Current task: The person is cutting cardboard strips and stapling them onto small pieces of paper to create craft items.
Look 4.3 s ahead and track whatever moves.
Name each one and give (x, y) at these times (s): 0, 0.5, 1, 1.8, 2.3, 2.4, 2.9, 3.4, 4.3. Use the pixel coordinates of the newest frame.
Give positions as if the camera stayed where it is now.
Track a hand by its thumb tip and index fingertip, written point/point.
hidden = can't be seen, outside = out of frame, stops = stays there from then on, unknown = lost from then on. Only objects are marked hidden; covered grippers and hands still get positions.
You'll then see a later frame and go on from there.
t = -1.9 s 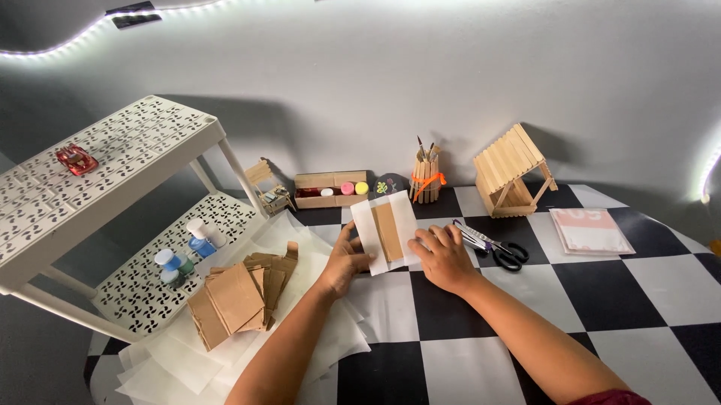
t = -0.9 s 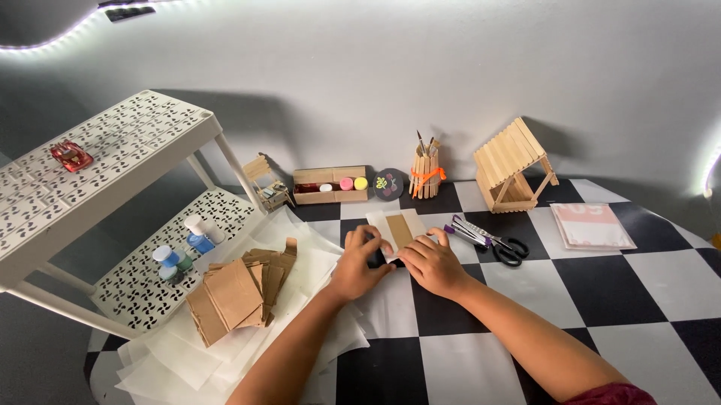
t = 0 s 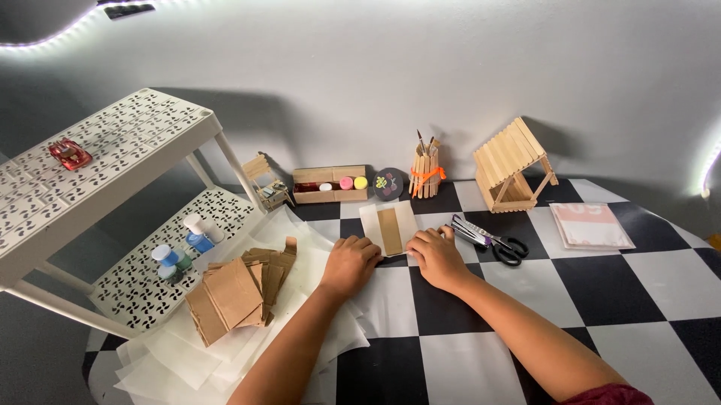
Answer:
paper-wrapped cardboard packet: (390, 231) (391, 233) (389, 236) (390, 236) (390, 234) (389, 235) (392, 235) (392, 225) (366, 203)
purple stapler: (470, 233) (470, 233) (470, 233) (470, 233) (470, 233) (470, 233) (470, 233) (470, 233) (442, 229)
left hand: (377, 257)/(377, 256) (378, 257)/(381, 258) (383, 263)/(385, 262) (382, 261)/(385, 260) (382, 259)/(388, 257) (381, 259)/(388, 253) (385, 261)/(363, 235) (381, 256)/(361, 227) (370, 238)/(356, 229)
right hand: (411, 252)/(411, 253) (411, 254)/(409, 256) (409, 256)/(410, 260) (410, 257)/(409, 258) (411, 254)/(407, 255) (410, 255)/(407, 253) (411, 257)/(425, 240) (413, 247)/(426, 228) (433, 238)/(441, 223)

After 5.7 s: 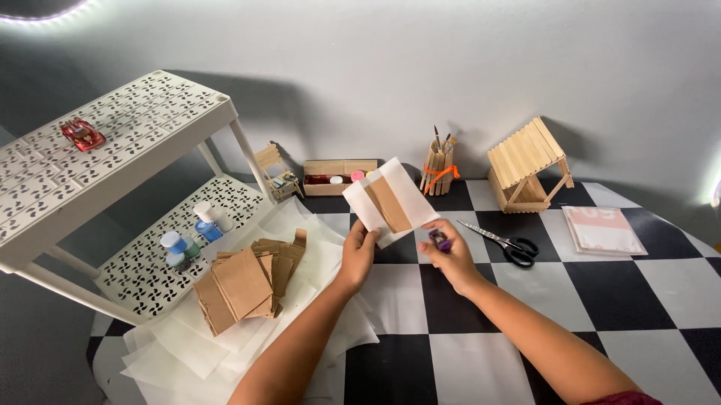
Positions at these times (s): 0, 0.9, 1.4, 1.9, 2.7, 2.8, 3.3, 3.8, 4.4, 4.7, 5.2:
paper-wrapped cardboard packet: (390, 202) (392, 208) (393, 211) (388, 216) (391, 215) (388, 214) (386, 212) (397, 218) (379, 201) (386, 212) (407, 225)
purple stapler: (439, 240) (435, 250) (436, 252) (429, 259) (441, 250) (446, 246) (428, 264) (431, 270) (438, 242) (459, 252) (459, 252)
left hand: (378, 231)/(378, 219) (407, 248)/(391, 231) (408, 251)/(390, 233) (403, 241)/(383, 232) (409, 245)/(394, 236) (406, 243)/(390, 235) (410, 242)/(395, 232) (425, 247)/(411, 238) (376, 229)/(370, 225) (364, 222)/(367, 216) (391, 232)/(389, 226)
right hand: (417, 243)/(423, 230) (415, 250)/(416, 249) (416, 251)/(417, 247) (410, 259)/(411, 254) (421, 246)/(423, 246) (428, 239)/(429, 235) (412, 249)/(407, 240) (417, 245)/(410, 247) (425, 251)/(429, 222) (430, 240)/(439, 206) (418, 254)/(410, 255)

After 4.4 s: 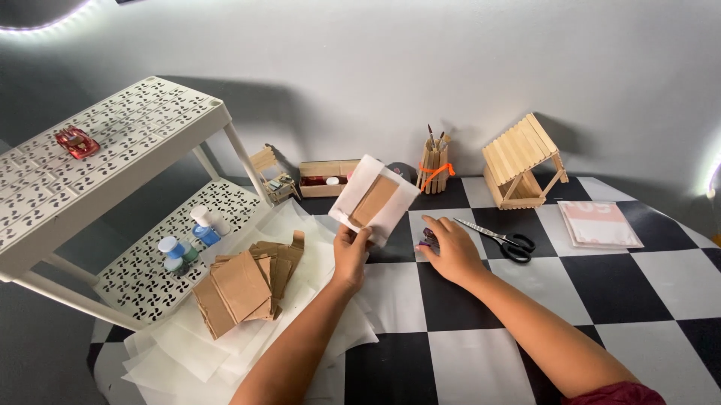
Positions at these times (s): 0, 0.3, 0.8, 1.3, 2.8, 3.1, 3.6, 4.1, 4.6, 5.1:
paper-wrapped cardboard packet: (375, 200) (382, 210) (403, 223) (404, 223) (394, 211) (344, 194) (370, 200) (400, 215) (408, 220) (391, 201)
purple stapler: (429, 239) (449, 247) (449, 247) (449, 247) (449, 247) (422, 240) (416, 243) (415, 251) (414, 256) (423, 243)
left hand: (372, 228)/(367, 224) (360, 221)/(363, 216) (387, 230)/(385, 225) (398, 259)/(380, 218) (393, 248)/(373, 216) (359, 218)/(344, 206) (387, 235)/(372, 224) (403, 256)/(394, 239) (406, 261)/(397, 242) (378, 237)/(369, 219)
right hand: (422, 248)/(425, 219) (427, 237)/(434, 203) (415, 251)/(406, 253) (410, 254)/(405, 257) (406, 247)/(401, 237) (417, 240)/(422, 219) (412, 251)/(419, 231) (404, 250)/(408, 254) (406, 249)/(412, 264) (415, 253)/(420, 235)

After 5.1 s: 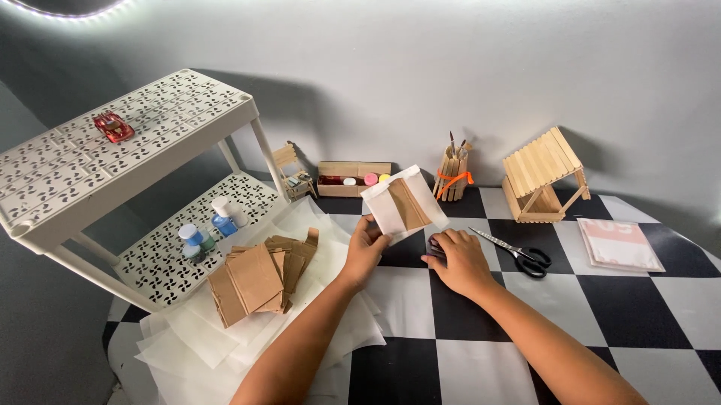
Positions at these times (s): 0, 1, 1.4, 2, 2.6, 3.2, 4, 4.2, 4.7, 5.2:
paper-wrapped cardboard packet: (406, 204) (401, 230) (399, 233) (397, 234) (404, 232) (402, 219) (332, 189) (308, 186) (273, 203) (272, 202)
purple stapler: (436, 247) (461, 252) (472, 254) (472, 254) (472, 254) (453, 252) (432, 249) (411, 249) (326, 231) (318, 226)
left hand: (390, 238)/(382, 221) (409, 260)/(409, 253) (408, 253)/(407, 252) (410, 253)/(406, 252) (417, 256)/(414, 250) (418, 243)/(407, 242) (354, 209)/(349, 216) (333, 203)/(328, 212) (300, 215)/(302, 226) (295, 213)/(298, 223)
right hand: (426, 258)/(432, 240) (427, 253)/(422, 250) (423, 257)/(420, 254) (421, 255)/(422, 254) (426, 249)/(425, 251) (430, 246)/(431, 247) (429, 257)/(436, 244) (406, 256)/(412, 241) (322, 211)/(315, 219) (313, 205)/(305, 202)

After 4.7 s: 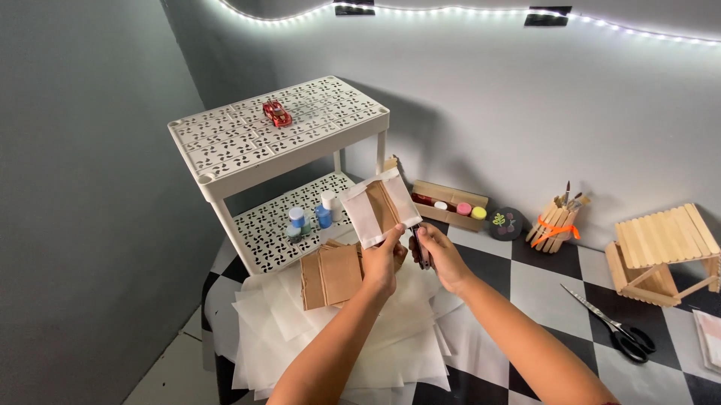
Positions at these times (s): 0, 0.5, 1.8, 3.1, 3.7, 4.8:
paper-wrapped cardboard packet: (380, 207) (378, 205) (366, 211) (439, 237) (485, 222) (532, 255)
purple stapler: (420, 246) (410, 239) (438, 243) (472, 260) stops
left hand: (402, 225)/(399, 235) (396, 222)/(396, 231) (384, 226)/(379, 225) (427, 245)/(409, 222) (469, 249)/(450, 228) (518, 290)/(514, 265)
right hand: (421, 227)/(410, 232) (410, 219)/(400, 214) (431, 251)/(445, 238) (451, 208)/(450, 191) (513, 239)/(519, 195) (561, 257)/(564, 253)

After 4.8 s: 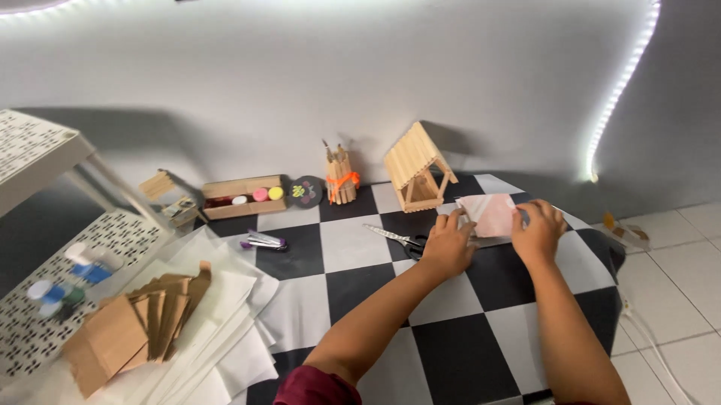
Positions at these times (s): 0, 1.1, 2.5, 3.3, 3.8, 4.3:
paper-wrapped cardboard packet: (489, 215) (673, 282) stops
square cardboard piece: (114, 334) (299, 256) (504, 299) (504, 299) (504, 299) (514, 275)
white paper sheet: hidden hidden (362, 213) (413, 229) (431, 213) (434, 225)
left hand: (476, 248)/(472, 226) (287, 263)/(281, 239) (333, 286)/(332, 253) (364, 266)/(355, 249) (423, 217)/(415, 214) (427, 245)/(420, 213)
right hand: (515, 213)/(518, 209) (317, 244)/(325, 226) (368, 245)/(371, 247) (453, 189)/(457, 191) (498, 220)/(499, 212) (509, 255)/(508, 240)

